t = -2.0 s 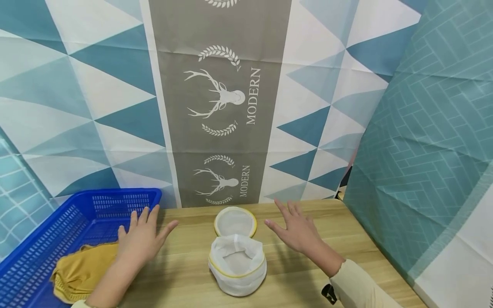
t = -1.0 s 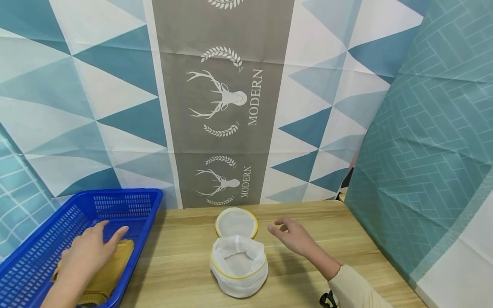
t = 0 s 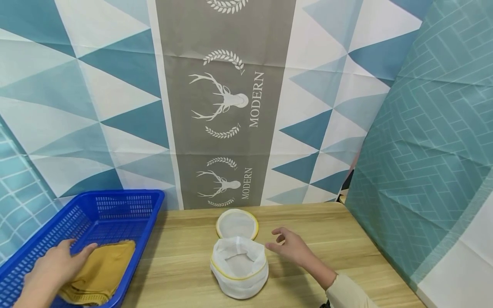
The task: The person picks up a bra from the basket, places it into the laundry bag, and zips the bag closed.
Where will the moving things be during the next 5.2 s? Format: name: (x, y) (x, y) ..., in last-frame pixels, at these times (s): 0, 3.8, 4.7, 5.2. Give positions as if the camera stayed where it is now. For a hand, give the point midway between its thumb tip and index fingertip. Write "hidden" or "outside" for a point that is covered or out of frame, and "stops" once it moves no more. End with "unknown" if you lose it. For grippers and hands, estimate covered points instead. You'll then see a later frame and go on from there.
mustard yellow bra: (99, 272) hidden (121, 224) (144, 226)
right hand: (264, 241) (254, 255) stops

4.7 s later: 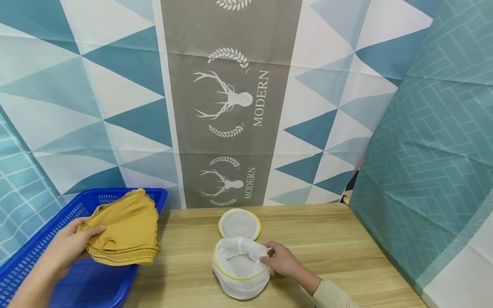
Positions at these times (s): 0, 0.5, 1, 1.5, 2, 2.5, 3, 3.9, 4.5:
mustard yellow bra: (125, 228) (151, 227) (172, 227) (190, 230) (207, 229) (222, 234) (232, 239) (236, 249) (238, 252)
white mesh laundry bag with yellow trim: (241, 264) (241, 264) (241, 264) (241, 264) (243, 267) (242, 275) (241, 281) stops
left hand: (91, 222) (123, 220) (145, 220) (164, 220) (180, 221) (196, 224) (208, 227) (217, 234) (220, 237)

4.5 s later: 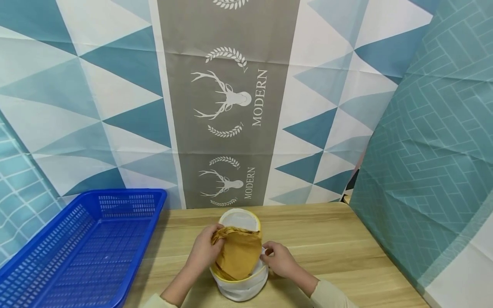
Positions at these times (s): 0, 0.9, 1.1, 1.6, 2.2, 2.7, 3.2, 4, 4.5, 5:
left hand: (220, 237) (224, 241) (225, 243) (226, 245) (224, 241) (207, 240) (213, 241) (215, 242) (218, 248) (220, 249)

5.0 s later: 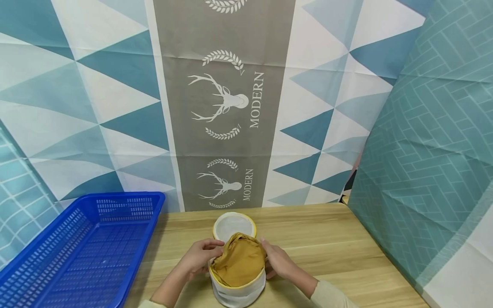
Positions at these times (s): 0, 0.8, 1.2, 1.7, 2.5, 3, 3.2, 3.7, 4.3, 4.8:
left hand: (218, 251) (219, 256) (219, 254) (220, 252) (220, 259) (222, 246) (224, 244) (227, 256) stops
right hand: (255, 249) (248, 257) (250, 254) (250, 256) (247, 255) (249, 256) (249, 256) (250, 256) (252, 258) (247, 270)

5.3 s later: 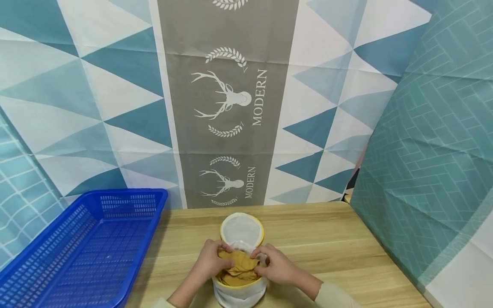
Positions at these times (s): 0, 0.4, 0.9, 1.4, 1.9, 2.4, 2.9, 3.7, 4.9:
left hand: (228, 263) (226, 264) (226, 253) (215, 249) (214, 260) (214, 261) (213, 260) (206, 249) (232, 268)
right hand: (248, 266) (245, 264) (245, 269) (246, 269) (245, 269) (240, 258) (233, 262) (234, 269) (236, 268)

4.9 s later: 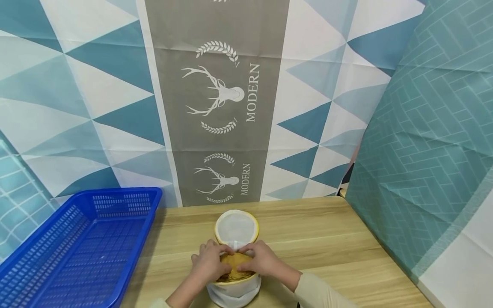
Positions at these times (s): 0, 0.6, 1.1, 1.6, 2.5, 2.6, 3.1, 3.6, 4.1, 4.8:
white mesh laundry bag with yellow trim: (233, 284) (236, 284) (237, 279) (238, 276) (235, 280) (234, 281) (233, 281) (233, 281) (232, 274) (231, 266)
left hand: (228, 265) (230, 267) (228, 267) (229, 267) (229, 263) (229, 262) (222, 265) (222, 277) (217, 272) (217, 253)
right hand: (232, 265) (243, 267) (250, 261) (248, 253) (230, 259) (229, 260) (230, 263) (230, 264) (232, 264) (234, 249)

